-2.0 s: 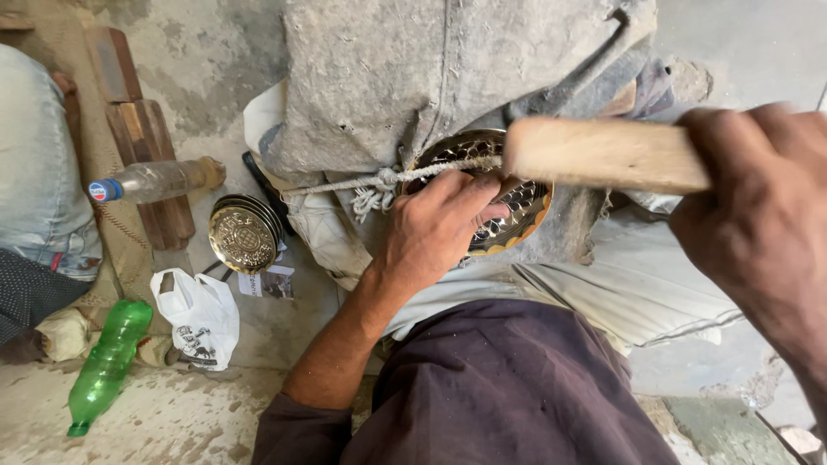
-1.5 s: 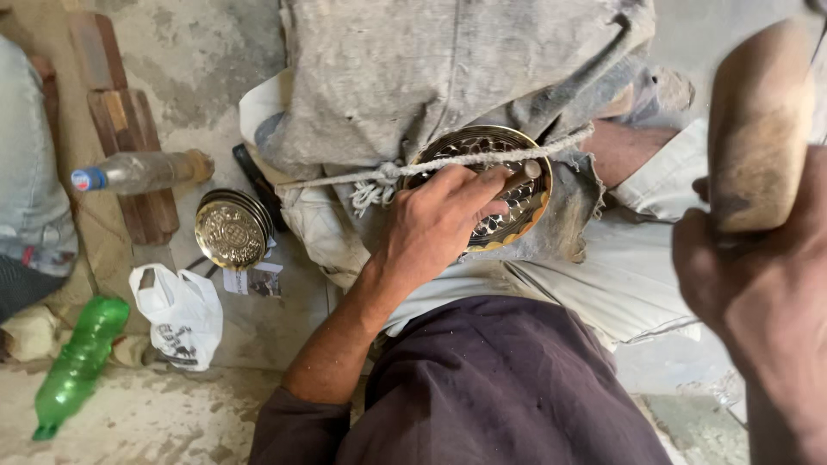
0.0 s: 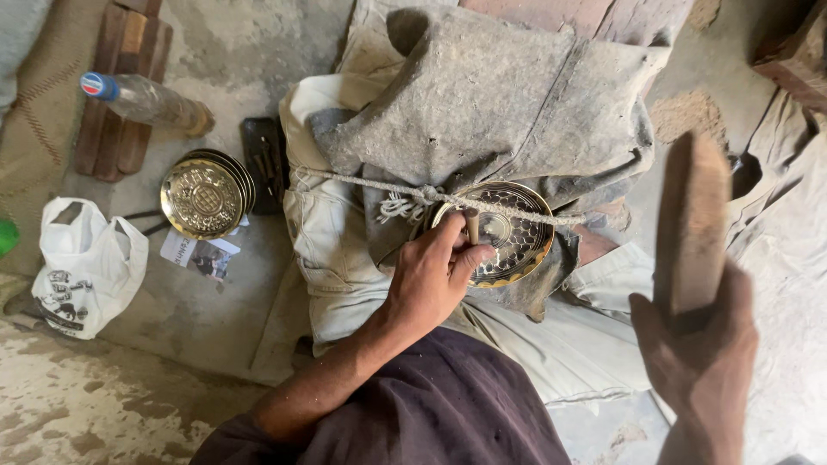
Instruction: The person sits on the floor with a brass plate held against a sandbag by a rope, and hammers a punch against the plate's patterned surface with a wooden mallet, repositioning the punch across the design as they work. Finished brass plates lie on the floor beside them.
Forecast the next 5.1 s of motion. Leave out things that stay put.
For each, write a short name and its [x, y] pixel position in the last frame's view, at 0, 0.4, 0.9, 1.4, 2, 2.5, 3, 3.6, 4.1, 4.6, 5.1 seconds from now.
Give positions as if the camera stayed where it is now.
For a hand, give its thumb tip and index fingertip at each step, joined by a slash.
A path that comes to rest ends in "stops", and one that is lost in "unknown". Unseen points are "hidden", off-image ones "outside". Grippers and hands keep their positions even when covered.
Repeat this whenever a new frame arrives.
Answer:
wooden mallet: [691, 245] [677, 234] [663, 264] [617, 280] [611, 256] [609, 213] [583, 233] [649, 206] [593, 230] [581, 289] [538, 370]
metal punch: [472, 229] [526, 218] [533, 220] [534, 220] [481, 223] [479, 221] [479, 219] [479, 214] [480, 215] [470, 228] [412, 236]
left hand: [493, 250]/[477, 236] [521, 242]/[523, 212] [524, 244]/[528, 218] [522, 242]/[528, 217] [485, 244]/[477, 217] [480, 247]/[474, 219] [484, 239]/[477, 210] [482, 240]/[475, 214] [483, 239]/[478, 209] [474, 244]/[471, 221] [412, 262]/[394, 254]
right hand: [639, 298]/[693, 271] [672, 252]/[698, 215] [649, 264]/[662, 236] [642, 290]/[656, 266] [643, 273]/[653, 237] [627, 238]/[619, 213] [621, 223]/[615, 196] [631, 213]/[616, 189] [638, 226]/[644, 188] [609, 311]/[606, 284] [603, 416]/[619, 395]

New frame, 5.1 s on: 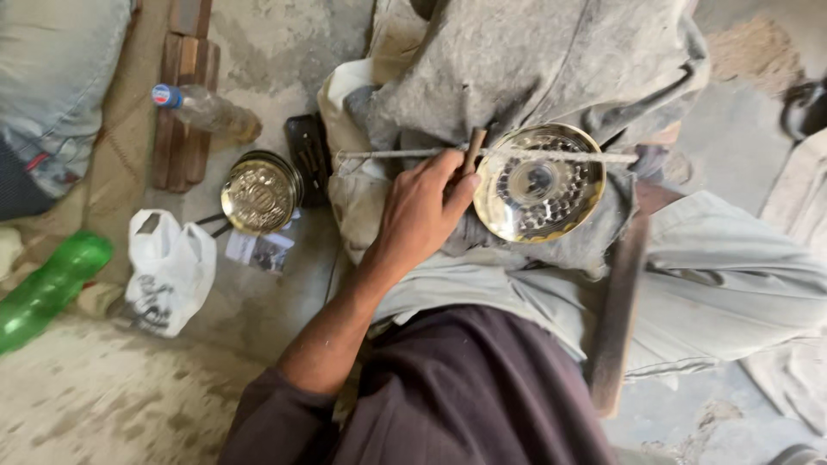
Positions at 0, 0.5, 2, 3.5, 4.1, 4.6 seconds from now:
wooden mallet: [619, 316] [619, 316] [734, 240] [726, 52] [745, 75] [749, 69]
metal punch: [473, 151] [488, 129] [544, 123] [542, 117] [548, 123] [548, 129]
left hand: [476, 177]/[457, 175] [496, 151]/[476, 152] [562, 134]/[548, 114] [558, 132]/[543, 120] stops
right hand: [707, 341]/[723, 318] [749, 297]/[757, 282] [694, 273]/[753, 262] [704, 114]/[745, 32] [746, 113]/[743, 56] [752, 98]/[736, 49]

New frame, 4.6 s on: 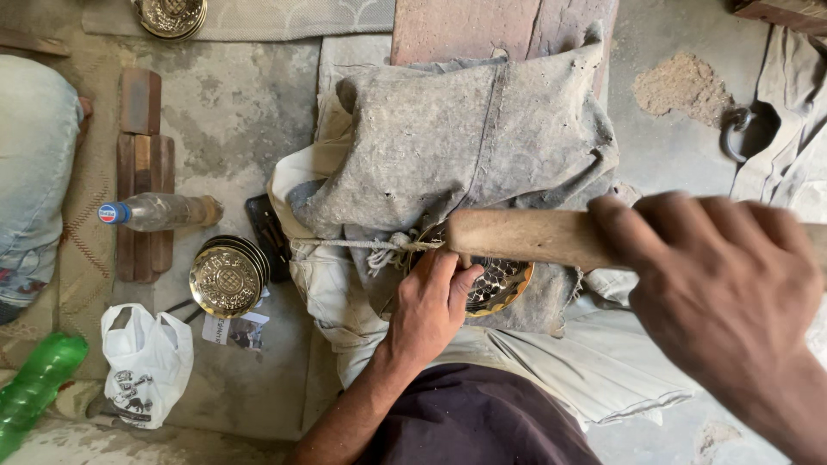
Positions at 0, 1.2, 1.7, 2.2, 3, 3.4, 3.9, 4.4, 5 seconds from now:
wooden mallet: [627, 240] [629, 221] [641, 208] [632, 238] [628, 246] [622, 235] [583, 234] [583, 226] [582, 216]
metal punch: [465, 260] [461, 254] [466, 254] [467, 254] [469, 255] [461, 256] [444, 265] stops
left hand: [477, 268]/[463, 255] [476, 270]/[460, 252] [477, 272]/[463, 247] [479, 272]/[465, 247] [479, 273]/[466, 250] [474, 281]/[460, 260] [460, 283]/[443, 270] stops
right hand: [646, 241]/[621, 197] [613, 255]/[628, 205] [646, 242]/[623, 187] [641, 256]/[622, 221] [641, 249]/[636, 224] [636, 261]/[639, 205] [620, 242]/[603, 194] [603, 219]/[575, 195] [597, 205]/[574, 177]

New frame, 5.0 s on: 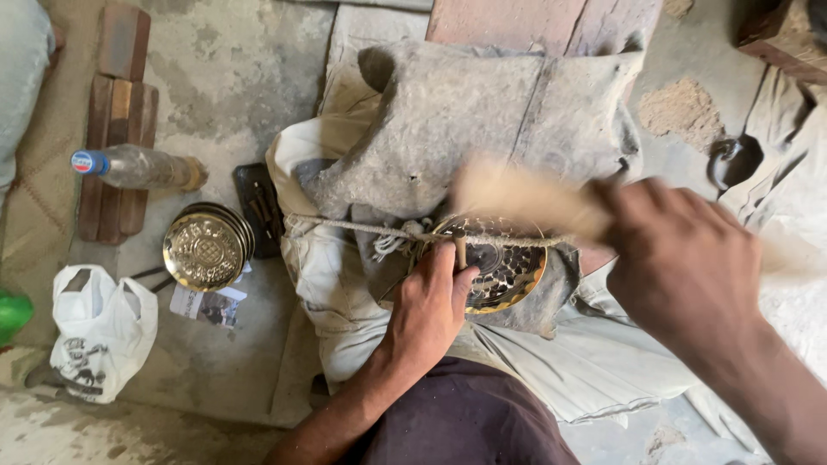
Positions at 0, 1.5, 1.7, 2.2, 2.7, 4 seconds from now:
wooden mallet: [614, 220] [618, 199] [617, 217] [612, 248] [617, 300] [676, 324]
metal punch: [461, 252] [461, 255] [462, 255] [463, 258] [419, 265] [519, 254]
left hand: [476, 272]/[458, 256] [476, 273]/[458, 256] [476, 273]/[458, 257] [475, 276]/[460, 254] [438, 275]/[429, 265] [514, 279]/[506, 258]
right hand: [631, 211]/[612, 180] [641, 224]/[634, 170] [642, 222]/[617, 179] [633, 246]/[611, 211] [632, 321]/[642, 284] [627, 342]/[658, 327]

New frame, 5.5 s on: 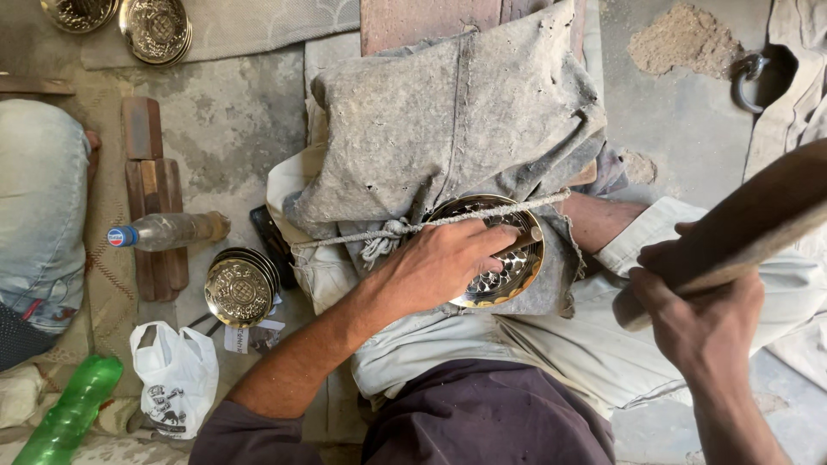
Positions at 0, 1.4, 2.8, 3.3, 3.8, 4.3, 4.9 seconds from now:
wooden mallet: [730, 235] [655, 275] [553, 229] [570, 181] [593, 191] [521, 200] [515, 185]
metal punch: [522, 242] [527, 248] [362, 250] [420, 249] [417, 248] stops
left hand: [501, 269]/[513, 234] [495, 269]/[518, 240] [387, 263]/[367, 247] [435, 261]/[416, 245] [433, 256]/[410, 237] [433, 260]/[414, 246] [429, 263]/[406, 247]
right hand: [638, 269]/[671, 232] [644, 305]/[663, 272] [522, 285]/[556, 240] [588, 234]/[589, 152] [555, 199]/[524, 157] [537, 198]/[511, 154] [541, 186]/[516, 149]

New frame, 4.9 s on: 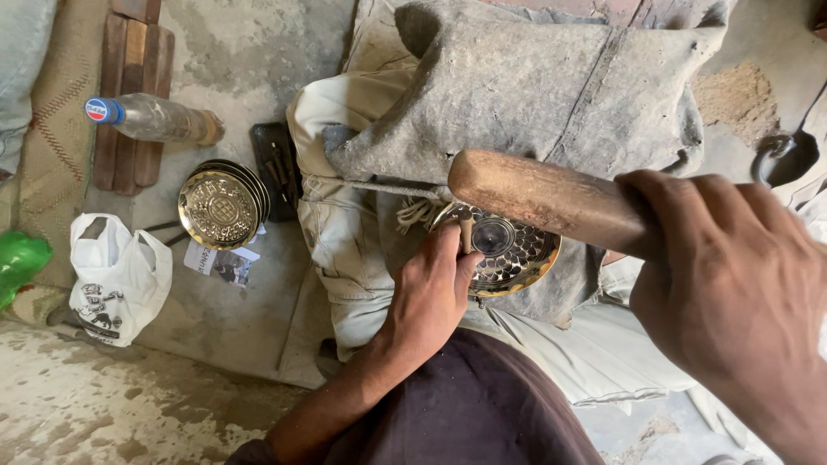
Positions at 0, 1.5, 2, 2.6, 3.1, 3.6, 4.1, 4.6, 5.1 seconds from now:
wooden mallet: [620, 217] [631, 244] [614, 234] [623, 218] [628, 235] [651, 177] [627, 227] [630, 221] [647, 221]
right hand: [650, 228]/[637, 182] [656, 272]/[656, 210] [631, 234]/[632, 197] [647, 221]/[627, 176] [637, 236]/[638, 197] [643, 238]/[671, 165] [668, 240]/[637, 195] [676, 240]/[648, 184] [658, 247]/[659, 192]

